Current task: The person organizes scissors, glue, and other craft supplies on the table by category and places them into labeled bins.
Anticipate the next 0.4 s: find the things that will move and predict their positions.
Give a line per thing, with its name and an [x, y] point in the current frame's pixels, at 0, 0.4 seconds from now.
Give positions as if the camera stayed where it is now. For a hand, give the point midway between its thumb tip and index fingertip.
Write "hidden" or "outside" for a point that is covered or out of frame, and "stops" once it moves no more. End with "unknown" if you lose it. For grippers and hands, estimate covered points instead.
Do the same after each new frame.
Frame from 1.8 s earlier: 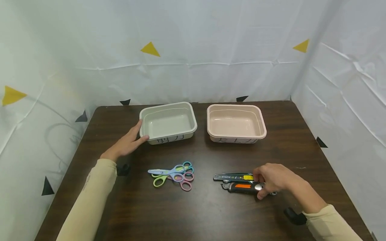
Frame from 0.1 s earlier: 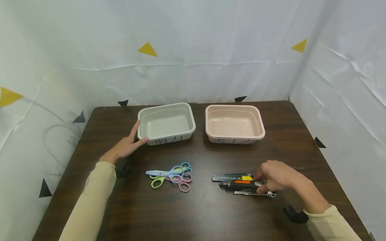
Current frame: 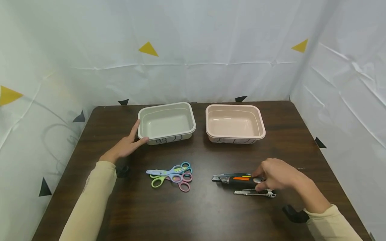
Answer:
black and orange utility knife: [241, 181] [239, 153]
right hand: [252, 181] [247, 157]

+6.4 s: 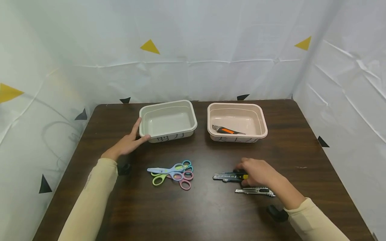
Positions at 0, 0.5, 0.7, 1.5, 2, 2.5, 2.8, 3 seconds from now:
black and yellow utility knife: [236, 177] [236, 177] [235, 177] [235, 176] [233, 175] [233, 158] [235, 141] [235, 130]
right hand: [238, 175] [239, 177] [239, 176] [238, 175] [236, 173] [235, 158] [236, 143] [238, 132]

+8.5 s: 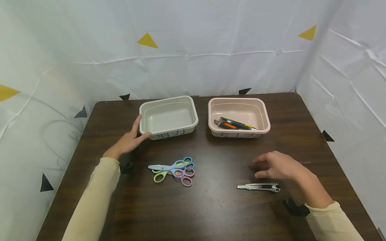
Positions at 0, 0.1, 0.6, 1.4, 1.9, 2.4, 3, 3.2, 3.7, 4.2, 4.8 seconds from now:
silver utility knife: [259, 187] [259, 187] [259, 187] [258, 187] [256, 186] [254, 185] [252, 178] [251, 174] [248, 158] [247, 137] [245, 120]
right hand: [253, 168] [254, 172] [260, 187] [261, 187] [259, 186] [257, 184] [254, 178] [252, 174] [248, 158] [247, 137] [249, 121]

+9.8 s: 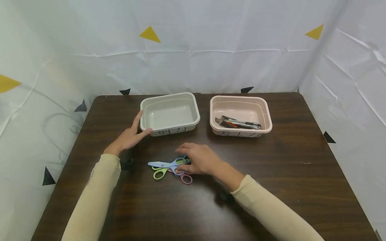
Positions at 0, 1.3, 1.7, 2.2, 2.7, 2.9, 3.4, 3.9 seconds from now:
light blue scissors: [168, 165] hidden [167, 166] [168, 164] [169, 159] [169, 156] [175, 132] [177, 122]

